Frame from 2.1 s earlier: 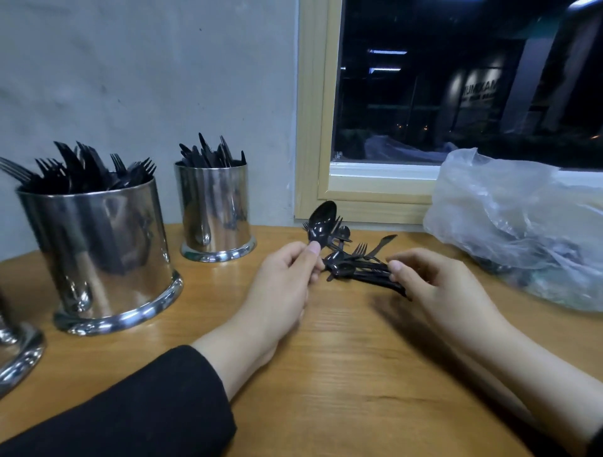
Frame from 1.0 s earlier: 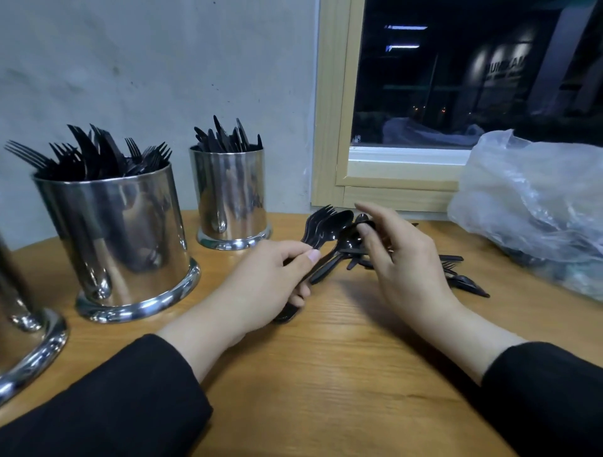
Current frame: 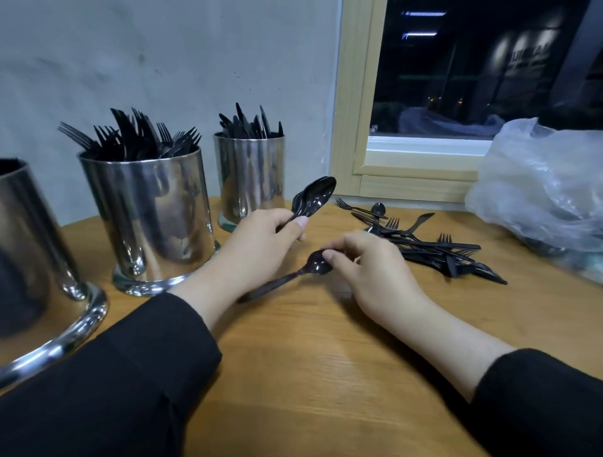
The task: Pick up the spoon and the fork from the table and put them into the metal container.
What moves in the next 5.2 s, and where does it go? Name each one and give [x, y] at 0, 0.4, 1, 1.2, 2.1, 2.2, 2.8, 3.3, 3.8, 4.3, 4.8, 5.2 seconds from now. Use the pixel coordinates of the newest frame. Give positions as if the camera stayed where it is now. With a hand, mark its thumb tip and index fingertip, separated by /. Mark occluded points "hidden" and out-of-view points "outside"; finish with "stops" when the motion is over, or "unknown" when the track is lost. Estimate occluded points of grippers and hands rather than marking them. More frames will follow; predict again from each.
bunch of black plastic spoons and forks: [309, 203] [340, 214] [334, 212] [324, 207] [314, 201] [315, 201] [309, 198] [309, 197] [333, 215] [342, 223] [350, 203] [338, 198]
black plastic spoon: [287, 277] [332, 248] hidden hidden hidden hidden hidden hidden hidden hidden hidden hidden
black plastic spoon: [348, 249] [348, 249] [348, 249] [348, 249] [348, 249] [348, 249] [332, 241] [323, 228] hidden hidden hidden hidden
black plastic knife: hidden hidden hidden hidden hidden hidden [360, 252] [360, 252] [360, 252] [360, 252] [360, 252] [391, 249]
left hand: [304, 216]/[300, 244] [330, 227]/[321, 260] [331, 224]/[323, 256] [322, 220]/[316, 252] [313, 211]/[310, 247] [313, 213]/[311, 247] [308, 211]/[309, 245] [307, 213]/[311, 242] [332, 229]/[331, 252] [338, 239]/[351, 245] [346, 214]/[357, 212] [335, 213]/[347, 222]
right hand: [327, 253]/[321, 254] [365, 216]/[365, 213] [399, 191]/[392, 199] [374, 215]/[374, 215] [367, 226]/[368, 232] [368, 231]/[361, 233] [366, 216]/[362, 221] [353, 197]/[349, 198] [354, 192]/[350, 193] [365, 203]/[357, 211] [390, 239]/[374, 230] [384, 237]/[382, 240]

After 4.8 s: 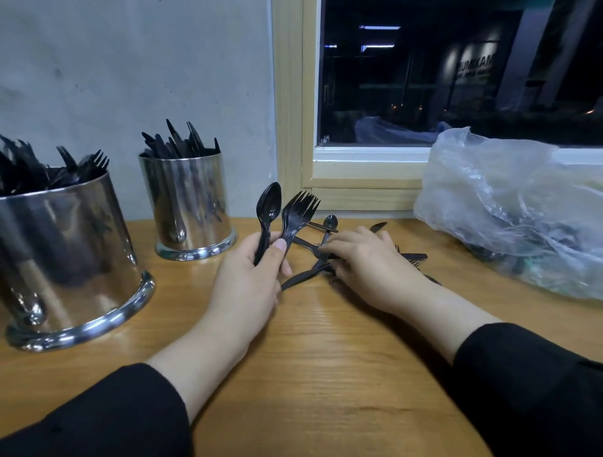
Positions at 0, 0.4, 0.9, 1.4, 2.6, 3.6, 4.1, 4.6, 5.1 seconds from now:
bunch of black plastic spoons and forks: [281, 224] [267, 220] [265, 221] [269, 234] [245, 223] [193, 202] [140, 186] [145, 176] [76, 159]
black plastic knife: [309, 273] [331, 269] [320, 235] [315, 250] [273, 222] [216, 195] [199, 95] hidden hidden
black plastic knife: [376, 229] [376, 229] [376, 229] [376, 229] [353, 228] [220, 191] [206, 95] hidden hidden
left hand: [277, 237]/[289, 234] [265, 237]/[278, 245] [267, 237]/[279, 245] [294, 256]/[293, 251] [262, 246]/[263, 246] [220, 219]/[219, 212] [165, 203]/[168, 205] [173, 190]/[173, 199] [104, 170]/[135, 184]
right hand: [332, 257]/[317, 247] [326, 255]/[325, 258] [321, 235]/[319, 246] [308, 251]/[313, 265] [356, 227]/[367, 236] [225, 192]/[225, 214] [204, 86]/[210, 106] [153, 84]/[175, 123] [103, 123]/[109, 135]

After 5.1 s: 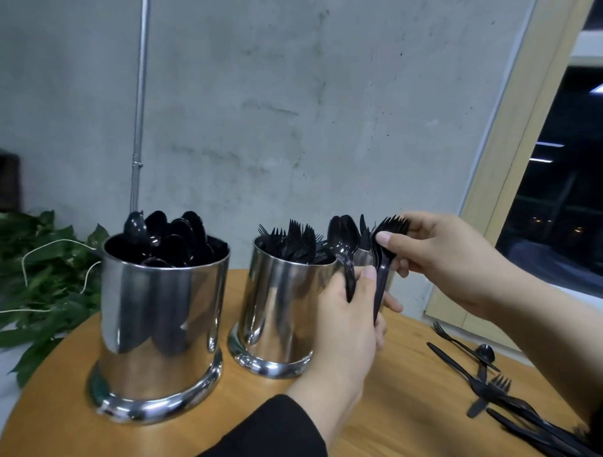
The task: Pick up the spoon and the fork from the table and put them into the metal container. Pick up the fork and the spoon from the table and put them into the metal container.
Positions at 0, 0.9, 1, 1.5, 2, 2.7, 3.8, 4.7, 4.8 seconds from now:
bunch of black plastic spoons and forks: [349, 254] [267, 254] [261, 252] [241, 245] [236, 246] [206, 234] hidden hidden hidden
left hand: [365, 268]/[378, 283] [285, 278]/[293, 309] [281, 276]/[289, 308] [262, 272]/[268, 306] [266, 269]/[265, 311] [178, 269]/[181, 226] [568, 452]/[539, 379] outside/[561, 427] outside/[562, 425]
right hand: [379, 238]/[375, 245] [323, 223]/[333, 237] [322, 210]/[330, 202] [320, 201]/[307, 217] [212, 216]/[204, 215] [195, 219]/[198, 203] outside/[595, 432] outside outside

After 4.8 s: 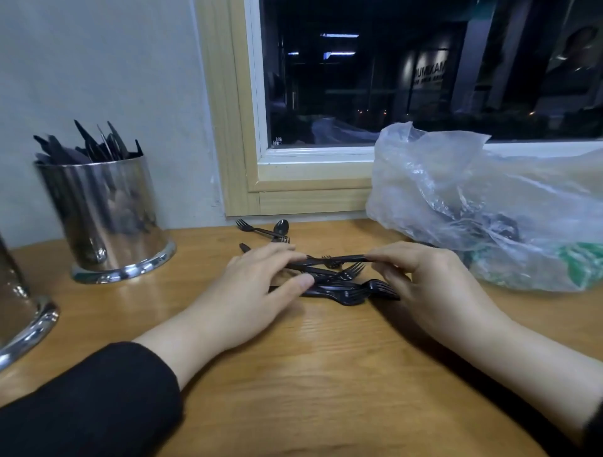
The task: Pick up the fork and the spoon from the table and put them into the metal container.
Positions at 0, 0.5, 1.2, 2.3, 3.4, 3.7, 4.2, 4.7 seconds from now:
bunch of black plastic forks: [325, 261] [328, 257] [285, 271] [287, 236] [347, 265] [312, 240] [292, 225] [341, 261]
left hand: [312, 276]/[310, 257] [307, 253]/[311, 280] [295, 255]/[319, 261] [290, 251]/[309, 264] [326, 276]/[341, 302] [291, 257]/[313, 276] [277, 245]/[295, 265] [321, 275]/[325, 312]
right hand: [377, 269]/[366, 260] [383, 254]/[372, 241] [331, 308]/[324, 298] [362, 281]/[374, 278] [369, 251]/[378, 255] [358, 282]/[356, 262] [360, 283]/[356, 274] [371, 244]/[372, 237]

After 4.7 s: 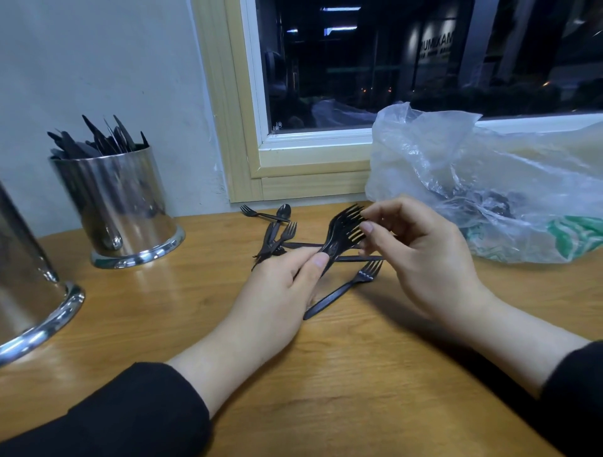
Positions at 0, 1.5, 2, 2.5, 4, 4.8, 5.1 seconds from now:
bunch of black plastic forks: [337, 239] [293, 223] [233, 217] [275, 228] [234, 212] [197, 212] [191, 195]
black plastic fork: [322, 262] [322, 262] [310, 266] [290, 261] hidden hidden hidden
black plastic fork: [303, 246] [303, 246] [303, 246] [303, 246] [286, 247] hidden hidden
left hand: [319, 253]/[323, 286] [295, 241]/[298, 261] [235, 235]/[241, 255] [274, 253]/[281, 271] [245, 231]/[259, 245] [214, 220]/[226, 246] [194, 216]/[210, 240]
right hand: [365, 223]/[365, 217] [377, 211]/[379, 220] [332, 238]/[340, 244] [328, 212]/[332, 223] [301, 189]/[310, 192] [307, 222]/[314, 233] [300, 206]/[305, 219]

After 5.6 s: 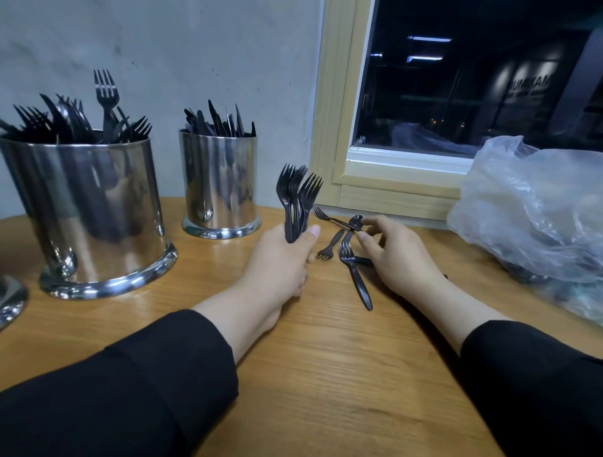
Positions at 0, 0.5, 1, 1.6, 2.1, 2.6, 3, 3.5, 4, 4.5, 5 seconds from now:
bunch of black plastic forks: [297, 203] [292, 200] [292, 199] [287, 200] [283, 194] [294, 190] [271, 190] [254, 197] [249, 199] [262, 195] [262, 199]
small black plastic fork: [331, 245] [331, 245] [331, 245] [325, 246] [320, 222] [313, 194] hidden hidden hidden hidden hidden
small black plastic fork: [335, 221] [335, 221] [335, 221] [335, 221] [335, 221] [335, 221] [337, 221] [329, 187] [274, 221] hidden hidden
small black plastic spoon: [352, 228] [352, 228] [352, 228] [352, 228] [352, 228] [352, 228] [352, 228] [352, 228] [352, 228] [346, 228] [289, 205]
left hand: [316, 225]/[310, 244] [312, 221]/[315, 243] [311, 220]/[314, 242] [305, 225]/[305, 237] [297, 215]/[303, 233] [299, 204]/[300, 220] [292, 211]/[295, 225] [281, 207]/[288, 223] [276, 202]/[284, 216] [293, 211]/[286, 223] [291, 212]/[295, 228]
right hand: [360, 230]/[360, 221] [351, 233]/[345, 223] [351, 224]/[352, 234] [325, 252]/[326, 229] [337, 215]/[339, 228] [357, 170]/[338, 198] [353, 219]/[366, 237] [344, 198]/[346, 217] [315, 221]/[317, 230] [343, 235]/[347, 235] [308, 227]/[302, 217]

